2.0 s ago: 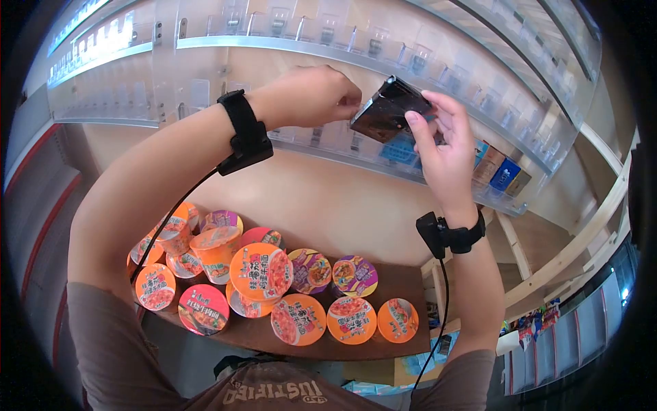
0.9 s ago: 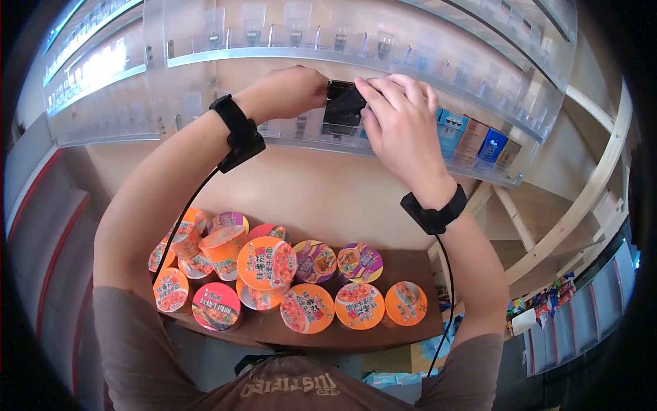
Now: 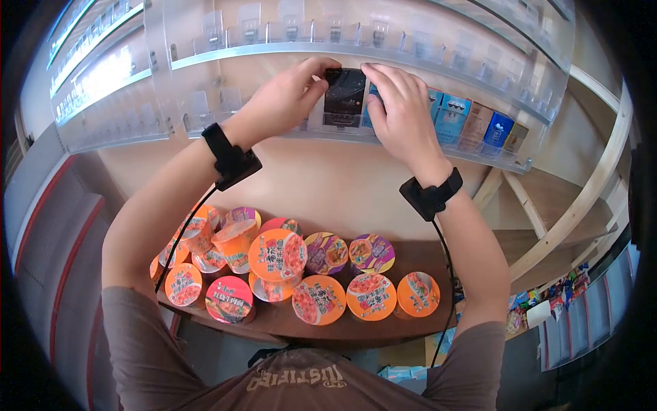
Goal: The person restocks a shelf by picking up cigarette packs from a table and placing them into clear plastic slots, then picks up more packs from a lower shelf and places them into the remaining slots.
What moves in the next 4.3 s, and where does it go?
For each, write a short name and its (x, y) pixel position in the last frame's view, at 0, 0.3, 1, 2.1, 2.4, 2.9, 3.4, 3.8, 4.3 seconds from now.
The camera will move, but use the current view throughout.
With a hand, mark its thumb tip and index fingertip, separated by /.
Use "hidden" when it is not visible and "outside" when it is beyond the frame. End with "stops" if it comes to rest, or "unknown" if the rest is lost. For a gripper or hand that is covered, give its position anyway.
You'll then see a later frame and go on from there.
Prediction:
left hand: (324, 83)/(333, 67) (329, 75)/(335, 66) (321, 76)/(329, 59) (330, 83)/(341, 67) (332, 83)/(346, 64) (329, 80)/(345, 65) (294, 161)/(302, 118) (230, 375)/(235, 372) (216, 391)/(216, 390)
right hand: (375, 95)/(368, 70) (380, 89)/(371, 67) (386, 87)/(380, 67) (406, 96)/(397, 78) (437, 101)/(431, 80) (470, 149)/(471, 131) (458, 224)/(462, 206) (385, 343)/(380, 344) outside

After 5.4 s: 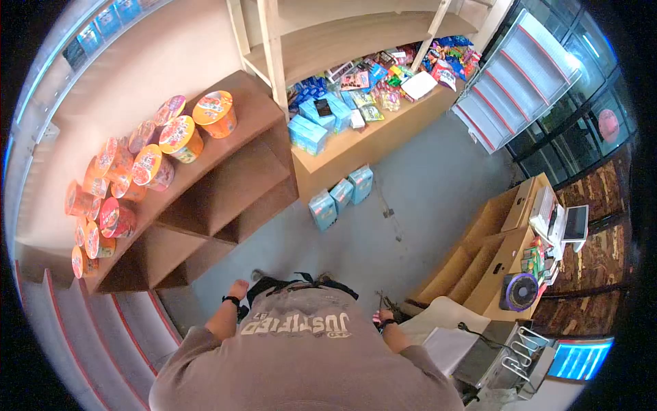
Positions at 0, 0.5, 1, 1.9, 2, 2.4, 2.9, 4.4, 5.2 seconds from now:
glossy black pack: (322, 107) (322, 107) (322, 107) (322, 104) (321, 105) (332, 103) (347, 221) (360, 314) (306, 313)
left hand: (246, 283)/(246, 283) (275, 257)/(274, 254) (330, 214)/(330, 209) (329, 109)/(318, 100) (329, 109)/(316, 101) (338, 107)/(326, 97) (356, 219)/(342, 221) (366, 306)/(357, 321) (314, 305)/(302, 318)
right hand: (371, 323)/(370, 319) (384, 297)/(380, 298) (396, 318)/(394, 315) (426, 233)/(422, 240) (430, 224)/(426, 230) (420, 172)/(420, 171) (358, 126)/(351, 106) (364, 202)/(362, 200) (330, 202)/(331, 204)

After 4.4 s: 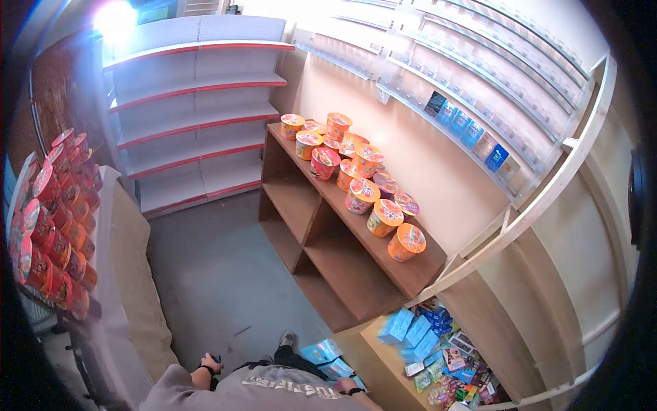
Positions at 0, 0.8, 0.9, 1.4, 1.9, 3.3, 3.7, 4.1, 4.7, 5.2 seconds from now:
glossy black pack: (217, 360) (228, 314) (231, 305) (224, 296) (191, 300) (306, 155) (362, 137) (411, 105) (424, 91) (421, 92)
left hand: (224, 367)/(209, 355) (236, 322)/(224, 308) (238, 312)/(227, 299) (231, 302)/(220, 287) (198, 305)/(186, 294) (300, 165)/(314, 136) (353, 138)/(360, 126) (383, 109)/(388, 103) (417, 94)/(420, 92) (417, 88)/(417, 90)
right hand: (330, 384)/(333, 383) (332, 353)/(329, 355) (332, 348)/(329, 350) (320, 330)/(318, 333) (309, 310)/(309, 311) (309, 153)/(314, 143) (366, 137)/(374, 125) (415, 107)/(425, 97) (428, 93)/(432, 84) (425, 93)/(429, 84)

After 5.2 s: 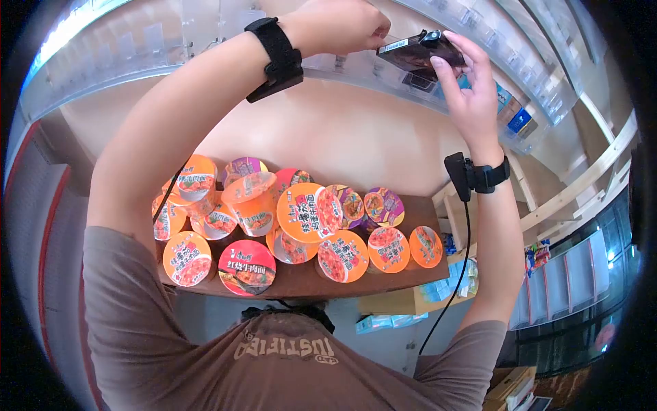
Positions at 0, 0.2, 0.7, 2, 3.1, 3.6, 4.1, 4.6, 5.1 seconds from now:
glossy black pack: (418, 53) (408, 45) (394, 44) stops
left hand: (384, 35)/(369, 34) (376, 31)/(364, 30) (368, 32)/(362, 28) (383, 36)/(407, 18) (370, 45)/(391, 7) (256, 251)/(280, 232) (242, 296)/(250, 284) (247, 285)/(252, 275) (246, 285)/(249, 277)
right hand: (437, 60)/(447, 33) (428, 49)/(434, 22) (416, 46)/(401, 23) (435, 51)/(437, 28) (470, 87)/(477, 67) (411, 255)/(413, 248) (353, 271)/(354, 264) (338, 270)/(341, 263) (347, 276)/(347, 272)

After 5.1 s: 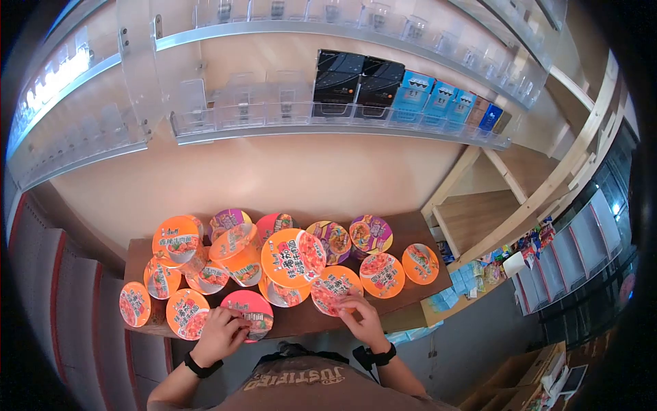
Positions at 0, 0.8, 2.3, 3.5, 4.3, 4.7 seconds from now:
left hand: (246, 333)/(248, 326) (299, 379)/(298, 376) (272, 404)/(271, 399) outside (270, 407)/(267, 406) (272, 401)/(268, 400)
right hand: (341, 311)/(340, 307) (373, 363)/(373, 365) outside/(380, 410) outside/(372, 408) outside/(376, 408) outside

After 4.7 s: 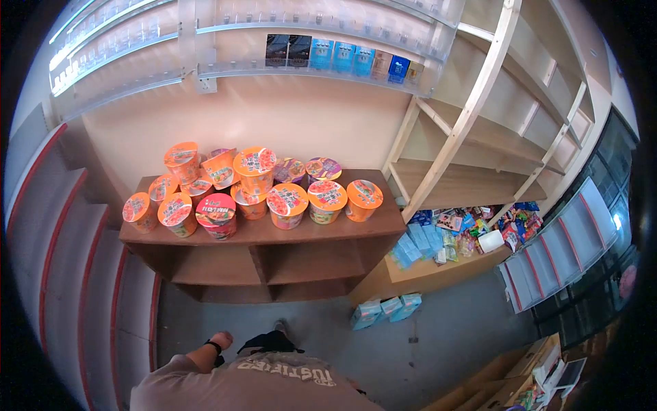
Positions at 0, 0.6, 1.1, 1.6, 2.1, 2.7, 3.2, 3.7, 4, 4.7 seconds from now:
left hand: (232, 338)/(230, 339) (244, 318)/(242, 318) (240, 300)/(238, 301) (245, 304)/(243, 306) (254, 300)/(251, 302) (243, 306)/(240, 308) (246, 307)/(245, 309) (232, 320)/(232, 320) (229, 332)/(229, 331) (244, 302)/(243, 305)
right hand: (335, 383)/(332, 381) (350, 359)/(346, 359) (341, 358)/(337, 359) (343, 355)/(339, 355) (344, 343)/(340, 343) (349, 319)/(346, 321) (352, 144)/(352, 141) (287, 49)/(287, 35) (283, 41)/(283, 36) (282, 37)/(286, 35)

